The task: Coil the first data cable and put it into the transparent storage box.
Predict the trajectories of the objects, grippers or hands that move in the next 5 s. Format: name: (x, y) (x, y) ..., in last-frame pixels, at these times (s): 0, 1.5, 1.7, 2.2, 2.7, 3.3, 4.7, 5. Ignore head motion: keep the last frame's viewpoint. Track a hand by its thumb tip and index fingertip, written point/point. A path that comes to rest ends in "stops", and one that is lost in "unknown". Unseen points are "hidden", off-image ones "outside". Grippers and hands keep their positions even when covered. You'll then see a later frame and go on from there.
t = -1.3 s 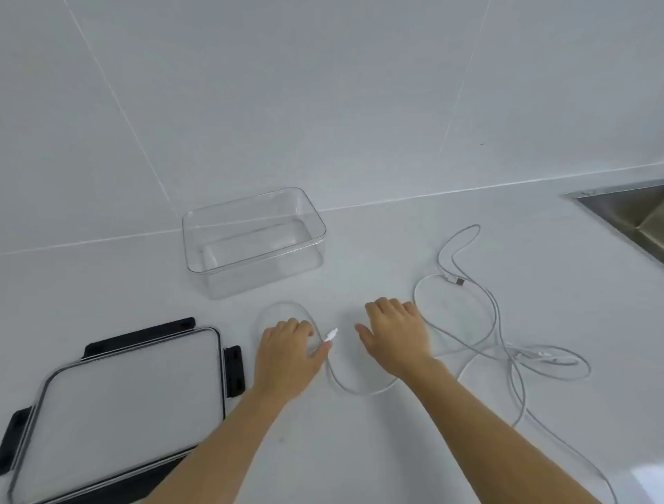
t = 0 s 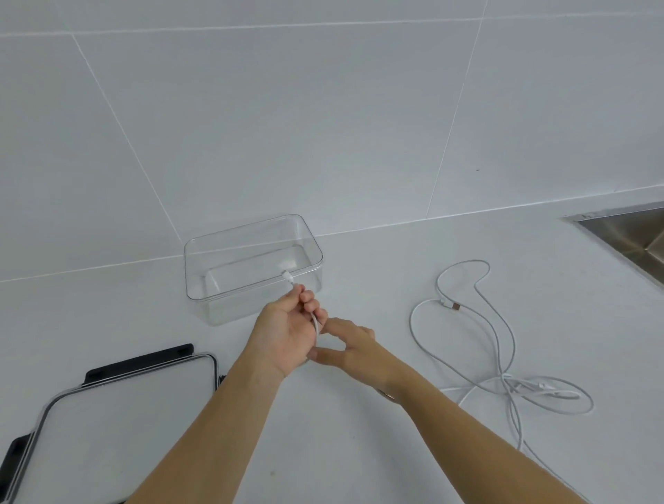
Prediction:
white USB data cable: (482, 369) (472, 365) (458, 364) (441, 347) (447, 354) (434, 342) (424, 307) (431, 316)
white data cable: (456, 385) (446, 406) (447, 407) (452, 394) (456, 383) (446, 368) (435, 325) (435, 325)
left hand: (306, 285)/(305, 288) (383, 342)/(385, 347) (396, 324)/(391, 336) (391, 323)/(389, 323) (391, 329)/(381, 333) (368, 318)/(384, 306) (381, 302)/(382, 310) (391, 307)/(391, 314)
right hand: (309, 347)/(302, 338) (425, 350)/(420, 348) (392, 337)/(392, 338) (472, 293)/(479, 277) (477, 304)/(475, 316) (429, 293)/(425, 297) (431, 307)/(429, 304) (431, 307)/(432, 301)

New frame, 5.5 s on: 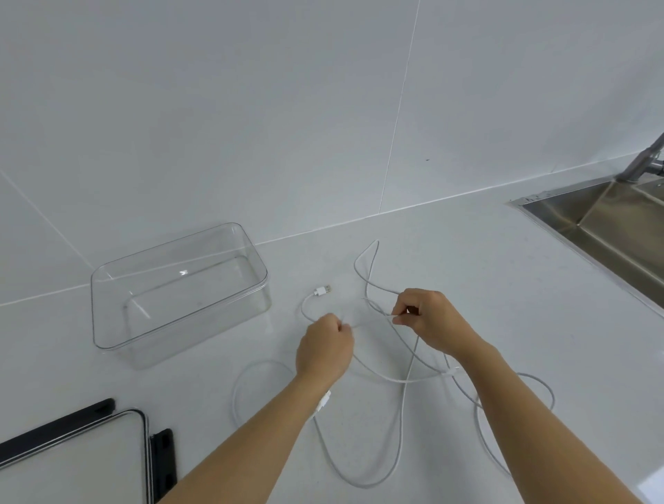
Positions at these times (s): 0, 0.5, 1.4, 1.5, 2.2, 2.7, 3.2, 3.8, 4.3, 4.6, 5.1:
white USB data cable: (389, 348) (401, 315) (391, 294) (391, 287) (352, 268) (344, 263) (318, 294) (298, 263) (225, 198) (218, 212) (204, 305)
left hand: (340, 322)/(339, 339) (302, 325)/(310, 337) (327, 268)/(327, 270) (315, 264)/(305, 294) (123, 160)/(138, 181) (137, 196)/(151, 209) (186, 220)/(216, 228) (214, 220)/(244, 266) (93, 170)/(105, 193) (90, 174)/(106, 192) (128, 203)/(130, 224)
right hand: (396, 319)/(397, 323) (428, 277)/(435, 283) (389, 257)/(388, 255) (397, 241)/(393, 240) (339, 209)/(337, 216) (321, 208)/(322, 213) (252, 283)/(255, 296) (226, 239)/(256, 231) (309, 183)/(303, 160) (328, 203)/(302, 181) (239, 315)/(258, 323)

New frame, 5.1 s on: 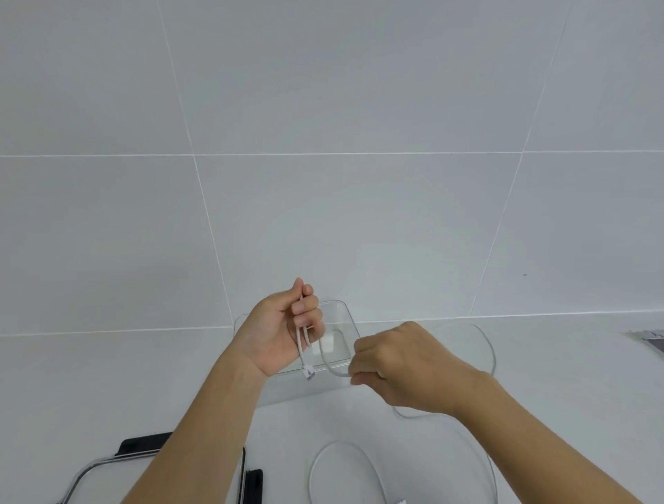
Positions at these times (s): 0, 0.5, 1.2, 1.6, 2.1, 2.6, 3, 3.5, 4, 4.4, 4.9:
white USB data cable: (337, 358) (350, 345) (331, 297) (310, 305) (320, 339) (341, 336) (342, 336) (338, 334) (322, 335) (330, 346) (346, 354)
left hand: (307, 278)/(307, 292) (354, 306)/(355, 333) (297, 262)/(306, 276) (295, 256)/(295, 277) (333, 295)/(337, 317) (344, 298)/(348, 329) (332, 294)/(328, 328) (325, 297)/(313, 323) (309, 288)/(298, 317) (315, 310)/(301, 334) (330, 319)/(319, 344)
right hand: (358, 374)/(371, 384) (341, 318)/(356, 321) (426, 287)/(416, 282) (396, 328)/(357, 329) (342, 345)/(343, 349) (368, 289)/(377, 296) (390, 281)/(391, 293) (398, 307)/(388, 308) (375, 375)/(376, 380) (381, 362)/(397, 375) (351, 351)/(354, 354)

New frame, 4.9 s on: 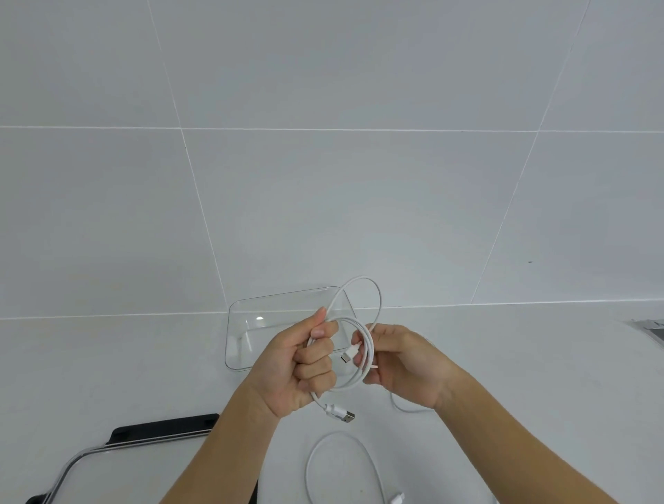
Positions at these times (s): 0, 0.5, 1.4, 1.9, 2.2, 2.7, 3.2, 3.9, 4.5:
white USB data cable: (347, 348) (348, 346) (301, 331) (329, 340) (340, 348) (359, 345) (354, 351) (349, 347) (344, 355)
left hand: (330, 312)/(318, 338) (335, 309)/(330, 337) (282, 296)/(264, 325) (308, 303)/(297, 336) (320, 310)/(325, 335) (333, 358)/(342, 371) (339, 351)/(346, 347) (342, 344)/(337, 341) (337, 350)/(328, 342)
right hand: (352, 343)/(355, 347) (336, 362)/(365, 360) (391, 372)/(386, 383) (353, 361)/(349, 344) (350, 338)/(358, 356) (379, 336)/(396, 350) (372, 343)/(388, 358) (362, 345)/(373, 360) (360, 350)/(368, 361)

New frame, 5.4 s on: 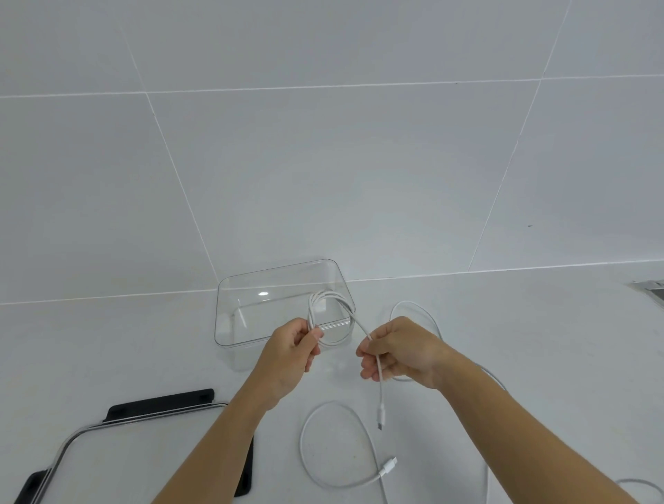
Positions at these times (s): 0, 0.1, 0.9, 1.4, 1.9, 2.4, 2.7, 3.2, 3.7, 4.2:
white USB data cable: (332, 320) (332, 320) (335, 334) (335, 320) (345, 333) (337, 324) (331, 314) (342, 318) (352, 339) (346, 345)
left hand: (319, 327)/(316, 344) (316, 328)/(316, 346) (326, 354)/(336, 358) (323, 335)/(343, 337) (329, 345)/(346, 350) (320, 336)/(335, 342) (320, 326)/(334, 328) (335, 332)/(349, 336) (332, 333)/(345, 340) (354, 333)/(336, 295)
right hand: (361, 350)/(359, 357) (359, 355)/(362, 366) (369, 324)/(364, 329) (366, 329)/(347, 307) (344, 347)/(349, 356) (339, 351)/(335, 344) (336, 346)/(328, 323) (339, 334)/(344, 328) (356, 345)/(349, 345) (359, 339)/(352, 339)

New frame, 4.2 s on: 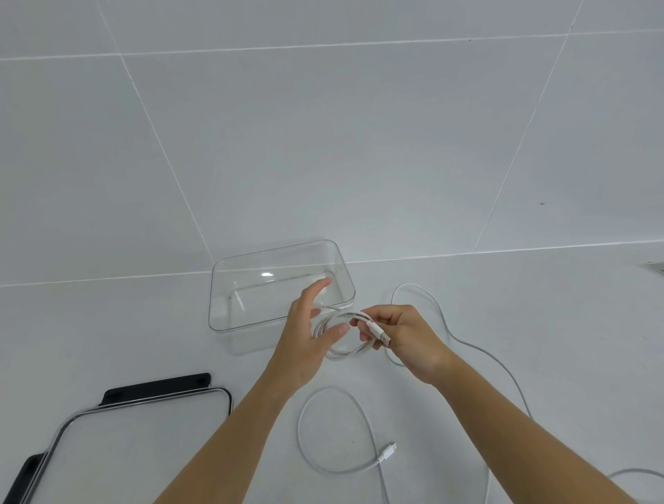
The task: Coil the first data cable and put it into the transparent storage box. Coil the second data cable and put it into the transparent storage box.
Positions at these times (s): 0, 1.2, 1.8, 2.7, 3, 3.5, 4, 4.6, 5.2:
white USB data cable: (343, 333) (304, 294) (278, 291) (270, 295) (265, 293) stops
white data cable: (436, 367) (436, 367) (436, 367) (436, 367) (436, 367) (436, 367) (436, 367) (436, 367) (489, 457)
left hand: (352, 320)/(333, 279) (290, 277)/(295, 281) (260, 282)/(263, 287) (246, 280)/(253, 280) (242, 272)/(253, 270) (234, 234)/(240, 235) (272, 265)/(271, 256) (373, 449)/(361, 415) (361, 457)/(350, 465)
right hand: (358, 325)/(350, 326) (324, 276)/(322, 279) (290, 275)/(290, 277) (284, 286)/(285, 284) (286, 287)/(284, 283) (292, 248)/(297, 242) (342, 278)/(359, 236) (368, 455)/(369, 411) (372, 453)/(372, 447)

